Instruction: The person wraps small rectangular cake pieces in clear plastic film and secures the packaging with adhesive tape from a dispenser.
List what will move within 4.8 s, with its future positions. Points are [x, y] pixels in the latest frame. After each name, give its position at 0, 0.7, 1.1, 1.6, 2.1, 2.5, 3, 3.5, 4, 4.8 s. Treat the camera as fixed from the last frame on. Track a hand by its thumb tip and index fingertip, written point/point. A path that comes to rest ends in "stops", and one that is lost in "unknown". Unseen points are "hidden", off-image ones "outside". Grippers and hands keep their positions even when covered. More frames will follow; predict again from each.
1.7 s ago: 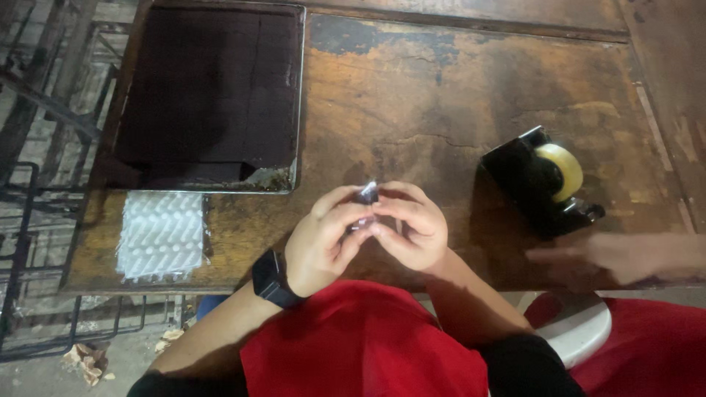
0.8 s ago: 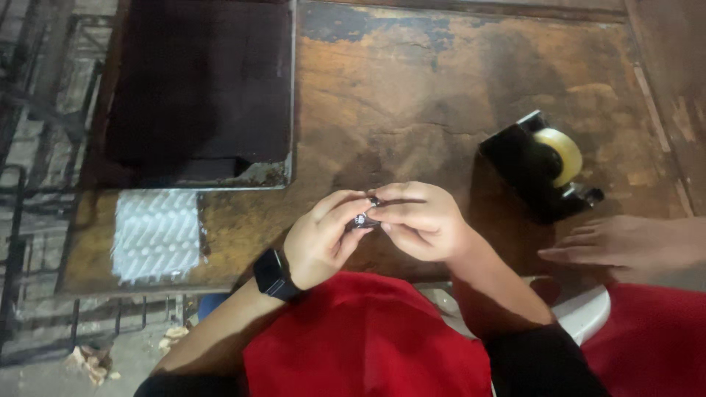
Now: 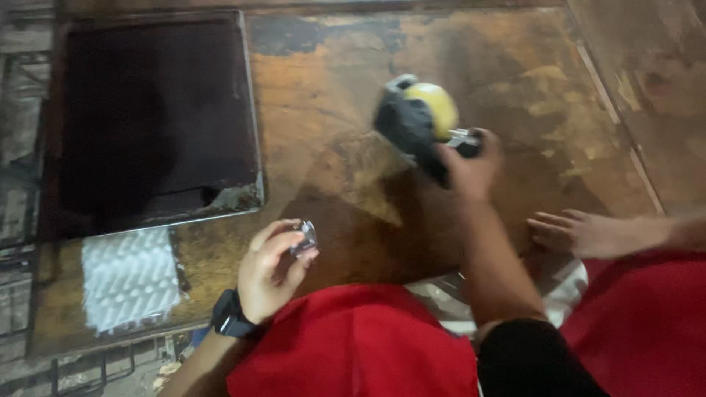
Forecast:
wrapped dark cake piece: [303, 237] [274, 254] [257, 233] [289, 230] [285, 234] [284, 238] [290, 235] [284, 213] [283, 218] [289, 227]
black tape dispenser: [421, 127] [287, 73] [262, 95] stops
strip of clear tape: hidden hidden [330, 125] [287, 203] [286, 209] [289, 222] hidden hidden hidden hidden
left hand: [311, 256]/[299, 235] [279, 269]/[266, 250] [274, 243]/[256, 223] [302, 237]/[284, 210] [299, 243]/[283, 214] [301, 251]/[283, 224] [302, 254]/[267, 221] [278, 231]/[225, 186] [294, 242]/[250, 219] [300, 254]/[290, 237]
right hand: [438, 149]/[465, 135] [347, 77]/[346, 77] [332, 117]/[332, 120] [299, 216]/[293, 210] [295, 229]/[293, 216] [296, 224]/[303, 216] [308, 232]/[284, 216] [290, 234]/[287, 196] [305, 237]/[307, 208] [300, 241]/[298, 232]

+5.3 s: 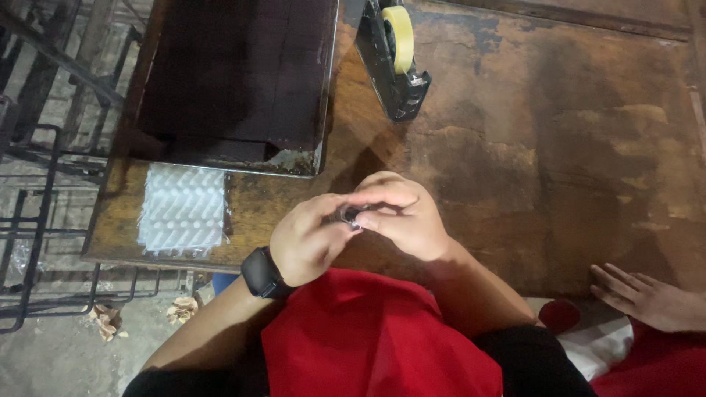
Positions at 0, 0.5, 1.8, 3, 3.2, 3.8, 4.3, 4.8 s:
wrapped dark cake piece: [352, 215] [355, 205] [356, 218] [330, 205] [339, 210] [344, 215] [349, 221] [357, 219]
strip of clear tape: hidden hidden hidden [374, 143] [349, 193] [350, 189] [355, 213] hidden
left hand: [352, 231]/[357, 216] [354, 230]/[354, 211] [360, 237]/[358, 212] [343, 214]/[332, 190] [349, 218]/[338, 194] [352, 223]/[345, 199] [352, 232]/[349, 210] [353, 234]/[345, 208]
right hand: [363, 221]/[355, 192] [361, 232]/[364, 206] [372, 227]/[364, 219] [387, 153]/[382, 149] [364, 198]/[360, 191] [352, 209]/[355, 196] [359, 208]/[374, 199] [368, 227]/[361, 200]

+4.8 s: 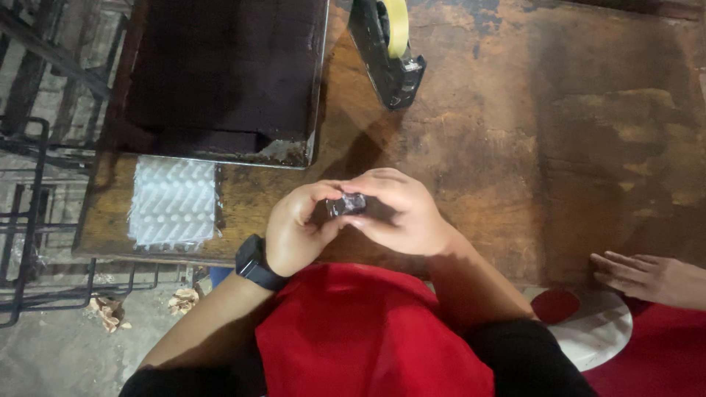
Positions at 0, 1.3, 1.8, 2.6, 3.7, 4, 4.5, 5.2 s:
wrapped dark cake piece: [346, 205] [474, 116] [443, 80] [429, 84] stops
clear printed plastic film sheet: hidden hidden hidden hidden [295, 186] [343, 198] [335, 198] [337, 205]
left hand: [347, 219]/[338, 193] [304, 217]/[297, 178] [297, 225]/[297, 206] [209, 212]/[204, 204] [304, 217]/[304, 211] [344, 241]/[338, 218] [282, 198]/[289, 179] [241, 156]/[240, 136]
right hand: [361, 212]/[353, 185] [466, 135]/[476, 116] [463, 95]/[465, 71] [344, 175]/[341, 165] [356, 194]/[350, 173] [357, 226]/[345, 211] [352, 253]/[346, 225] [366, 239]/[358, 230]

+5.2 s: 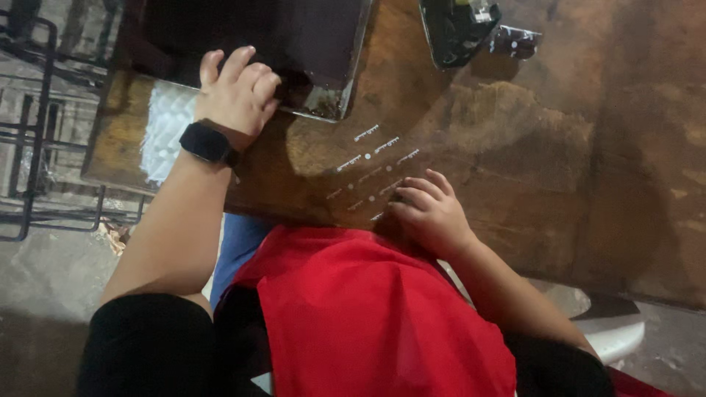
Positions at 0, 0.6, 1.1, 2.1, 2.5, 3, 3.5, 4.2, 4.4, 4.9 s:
dark cake piece: [280, 88] [334, 120] [384, 180] [389, 175] [389, 176] [393, 174] [398, 173] [409, 169] stops
clear printed plastic film sheet: [372, 174] [374, 176] [387, 182] [389, 174] [389, 175] [390, 173] [393, 168] [407, 164] [409, 165] [411, 169]
left hand: [272, 104]/[273, 81] [327, 139]/[336, 93] [362, 197]/[383, 135] [355, 212]/[362, 182] [351, 227]/[359, 220] [350, 225]/[364, 219] [366, 200]/[380, 197] [385, 175]/[396, 160] [387, 185]/[408, 163] [386, 178]/[401, 169]
right hand: [399, 215]/[391, 205] [388, 225]/[381, 212] [406, 222]/[398, 214] [410, 181]/[411, 167] [407, 184]/[408, 161] [399, 189]/[409, 157] [401, 186]/[416, 153] [414, 167]/[421, 167] [418, 166]/[422, 165] [423, 160]/[427, 149]

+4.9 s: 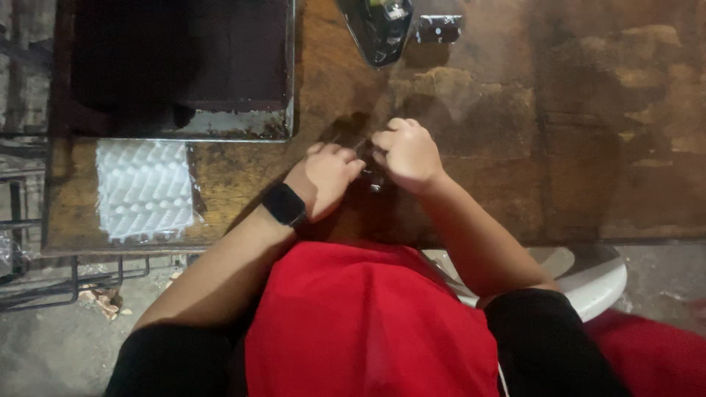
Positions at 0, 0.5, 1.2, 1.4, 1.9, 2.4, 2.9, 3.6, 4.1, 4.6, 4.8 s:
dark cake piece: [367, 168] [367, 170] [366, 172] [361, 175] [358, 178] [351, 176] [356, 123] [382, 150] [381, 169] [373, 161] [362, 158]
clear printed plastic film sheet: [367, 164] [368, 169] [366, 168] [359, 172] [357, 174] [351, 173] [352, 119] [382, 148] [381, 170] [373, 161] [364, 158]
left hand: [345, 178]/[358, 166] [347, 186]/[361, 165] [355, 193]/[357, 180] [357, 178]/[354, 170] [339, 172]/[347, 168] [322, 194]/[342, 173] [360, 146]/[348, 127] [379, 179]/[380, 152] [373, 193]/[395, 185] [359, 177]/[372, 162] [353, 176]/[360, 161]
right hand: [377, 154]/[379, 142] [373, 159]/[375, 155] [369, 153]/[372, 154] [366, 167]/[369, 167] [367, 176]/[362, 164] [368, 192]/[361, 178] [374, 152]/[385, 151] [391, 178]/[403, 150] [396, 177]/[403, 155] [420, 151]/[408, 148] outside

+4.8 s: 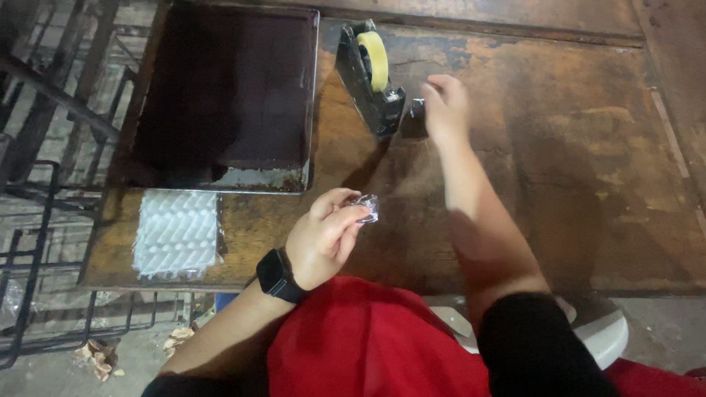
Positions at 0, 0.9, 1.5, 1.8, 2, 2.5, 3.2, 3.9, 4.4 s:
dark cake piece: [365, 208] [323, 198] [333, 206] [333, 207] [339, 208] [348, 212] [354, 192] [359, 211] [361, 216]
clear printed plastic film sheet: [366, 208] [325, 196] [333, 206] [333, 207] [339, 208] [348, 212] [354, 192] [359, 211] [361, 216]
strip of clear tape: hidden [365, 134] [338, 185] [341, 188] [343, 195] hidden hidden hidden hidden
left hand: [358, 223]/[364, 210] [329, 208]/[321, 185] [339, 212]/[334, 189] [340, 213]/[335, 191] [345, 218]/[333, 193] [349, 229]/[333, 195] [349, 217]/[327, 184] [358, 237]/[362, 222] [354, 230]/[343, 207]
right hand: [422, 88]/[422, 83] [375, 136]/[370, 135] [344, 193]/[341, 186] [342, 203]/[344, 190] [352, 200]/[357, 188] [372, 200]/[355, 193] [363, 215]/[384, 175] [368, 228]/[371, 212] [385, 213]/[385, 191]

